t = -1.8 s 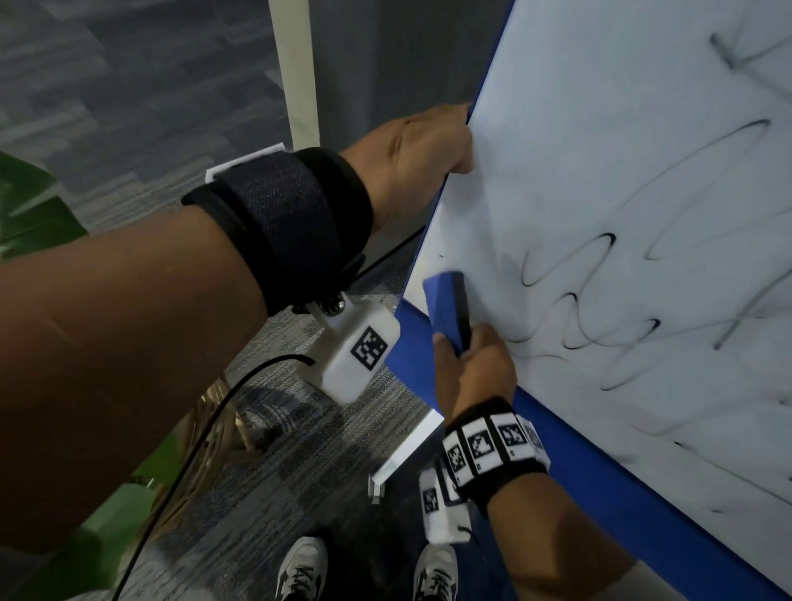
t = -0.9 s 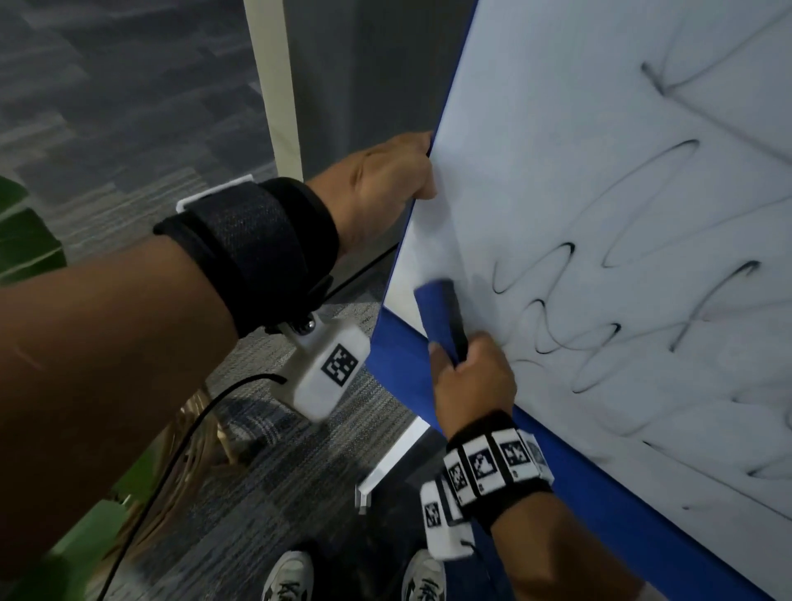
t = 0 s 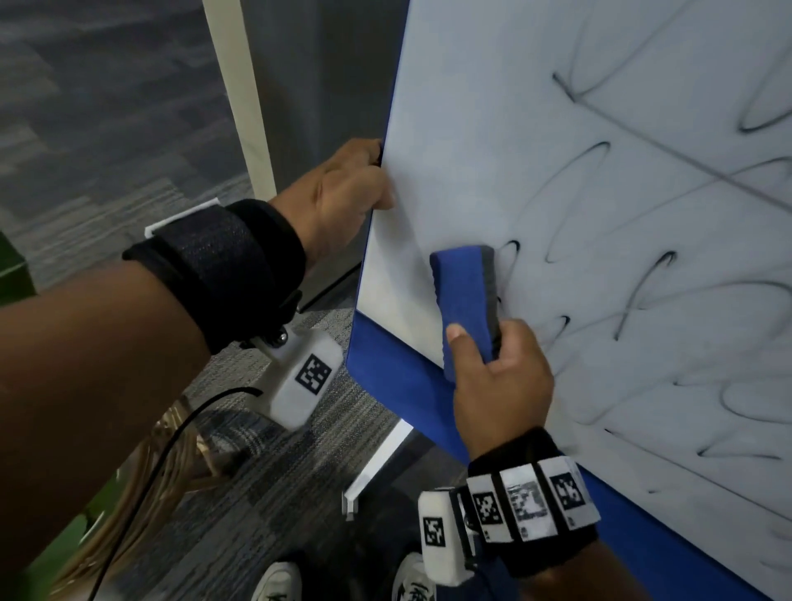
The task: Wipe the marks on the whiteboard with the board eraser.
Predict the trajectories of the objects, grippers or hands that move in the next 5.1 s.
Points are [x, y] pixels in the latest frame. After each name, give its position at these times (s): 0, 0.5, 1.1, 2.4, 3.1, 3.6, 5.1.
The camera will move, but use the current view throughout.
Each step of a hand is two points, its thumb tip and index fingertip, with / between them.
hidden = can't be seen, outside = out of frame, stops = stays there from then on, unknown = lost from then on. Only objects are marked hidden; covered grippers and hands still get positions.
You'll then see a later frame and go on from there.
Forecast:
blue board eraser: [465, 307] [467, 352] [485, 408] [515, 337] [669, 55] outside hidden
left hand: [385, 197]/[411, 166] [392, 198]/[403, 163] [392, 199]/[406, 162] outside unknown
right hand: [460, 331]/[480, 357] [463, 374]/[476, 388] [487, 428]/[504, 435] [500, 358]/[533, 397] [649, 102]/[686, 176] outside unknown

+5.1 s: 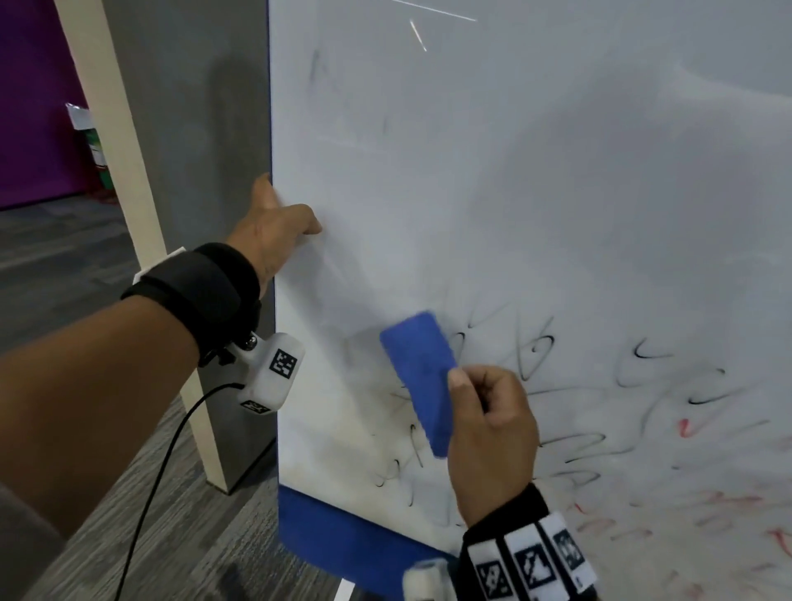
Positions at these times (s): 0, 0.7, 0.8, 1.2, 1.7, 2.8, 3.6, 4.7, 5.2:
blue board eraser: [424, 378] [484, 329] [465, 387] [478, 380] [505, 429] [430, 398] [393, 441] hidden hidden
left hand: [316, 220]/[289, 186] [318, 221]/[293, 183] [317, 219]/[292, 182] [317, 220]/[293, 185] [316, 221]/[297, 185] [311, 275]/[298, 248] [312, 316]/[294, 281] unknown
right hand: [454, 369]/[457, 381] [495, 330]/[491, 359] [474, 385]/[470, 414] [486, 379]/[479, 409] [520, 423]/[510, 456] [434, 405]/[437, 417] [395, 450]/[403, 459] unknown

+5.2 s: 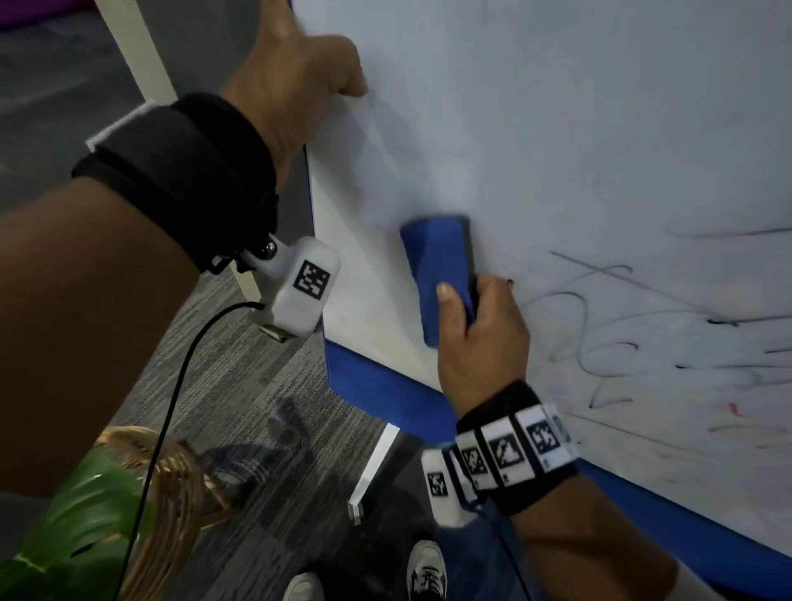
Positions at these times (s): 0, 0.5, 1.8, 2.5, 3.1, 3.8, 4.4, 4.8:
blue board eraser: hidden [460, 314] [511, 314] [481, 399] [465, 364] [540, 364] [699, 266] [716, 326]

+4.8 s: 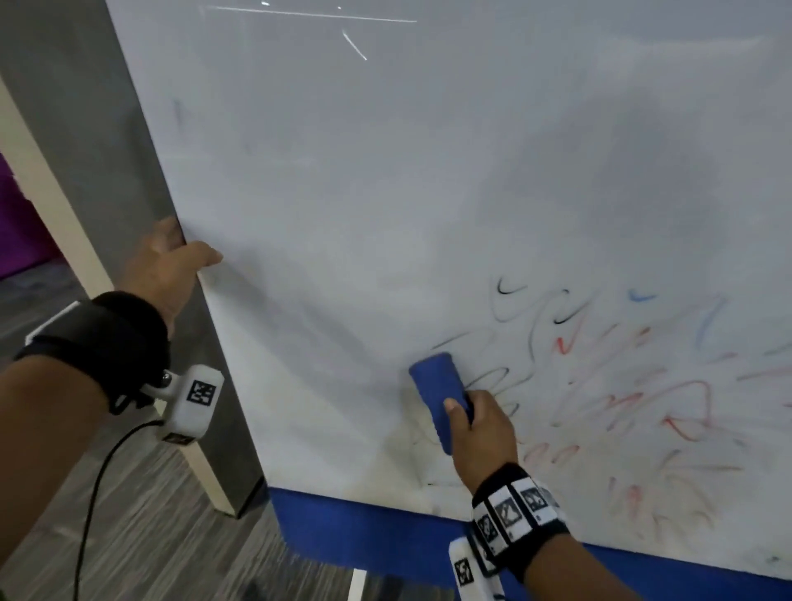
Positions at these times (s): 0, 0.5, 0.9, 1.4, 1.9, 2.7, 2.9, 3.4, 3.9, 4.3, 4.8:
blue board eraser: [442, 398] [488, 352] [484, 390] [498, 363] [496, 372] [486, 358] [543, 270] [526, 353] [471, 401] [480, 414] [458, 443]
left hand: [215, 253]/[222, 230] [212, 205]/[214, 194] [220, 209]/[221, 204] [275, 243]/[210, 215] [396, 352]/[375, 299] [467, 349]/[458, 349] [451, 323]/[434, 283] [364, 376]/[394, 317] [358, 382]/[390, 321] [363, 384]/[388, 323] [366, 388]/[385, 324]
right hand: [452, 400]/[458, 414] [500, 351]/[504, 367] [492, 385]/[500, 401] [505, 361]/[514, 375] [506, 371]/[513, 375] [500, 404]/[492, 347] [564, 313]/[547, 252] [547, 387]/[527, 331] [471, 435]/[469, 385] [473, 444]/[480, 399] [464, 469]/[454, 425]

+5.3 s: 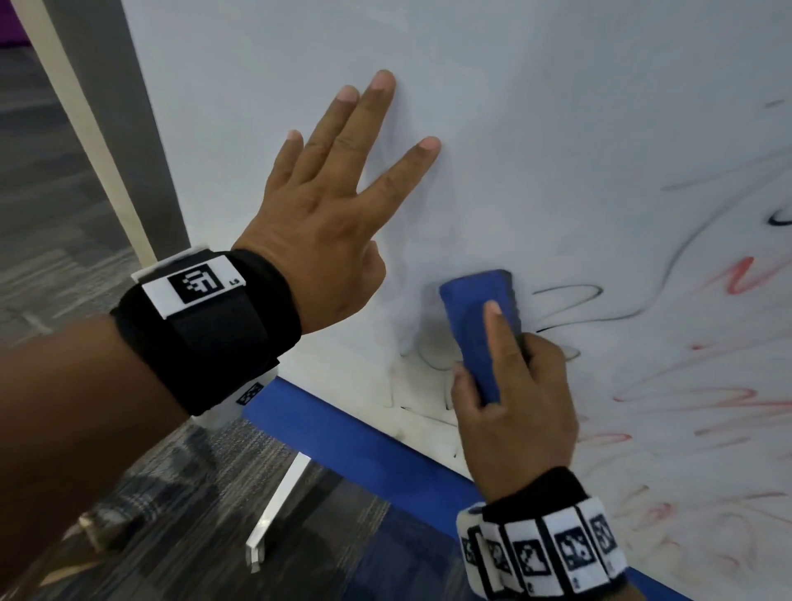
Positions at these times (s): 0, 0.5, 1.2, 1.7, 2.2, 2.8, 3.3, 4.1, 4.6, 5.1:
blue board eraser: [484, 332] [406, 379] [447, 381] [409, 400] [395, 422] [417, 415] [428, 399] [456, 397] [451, 439] [430, 450]
left hand: [352, 243]/[420, 138] [342, 244]/[412, 146] [347, 241]/[407, 147] [347, 243]/[400, 153] [321, 283]/[369, 209] [334, 317]/[369, 241] [333, 321]/[371, 244] [341, 324]/[370, 243] stops
right hand: [459, 374]/[491, 310] [406, 444]/[404, 371] [438, 417]/[447, 365] [400, 439]/[406, 385] [403, 480]/[388, 411] [427, 464]/[411, 413] [429, 445]/[427, 392] [449, 436]/[456, 375] [442, 477]/[448, 414] [431, 484]/[425, 436]

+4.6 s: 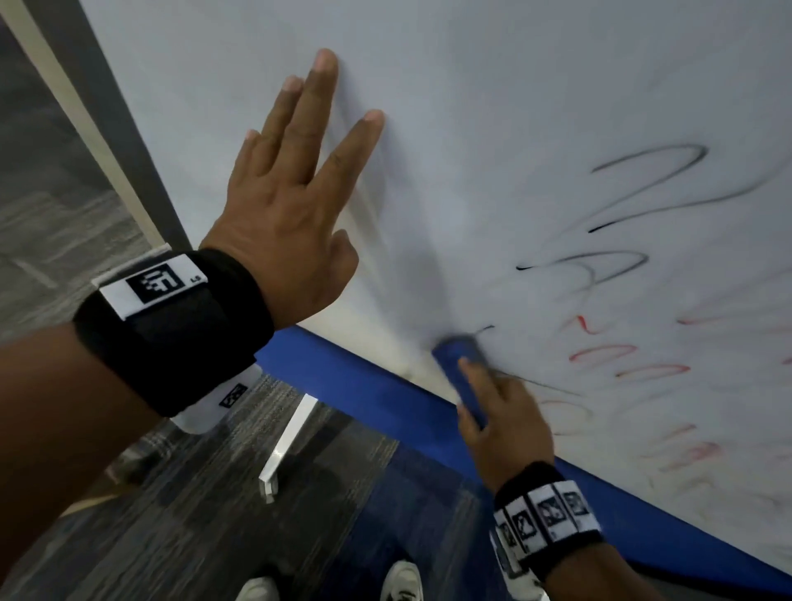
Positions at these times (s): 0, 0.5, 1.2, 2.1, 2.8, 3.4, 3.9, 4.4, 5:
blue board eraser: [467, 374] [442, 387] [507, 353] [478, 395] [528, 329] [712, 150] outside hidden outside
left hand: [331, 230]/[362, 114] [335, 226]/[358, 114] [333, 239]/[364, 117] [353, 238]/[362, 117] [373, 255]/[404, 129] [438, 218]/[524, 56] [490, 198]/[557, 3] outside outside
right hand: [455, 415]/[463, 346] [442, 423]/[436, 372] [494, 397]/[511, 329] [483, 461]/[476, 387] [513, 375]/[539, 298] [643, 241]/[777, 71] outside unknown

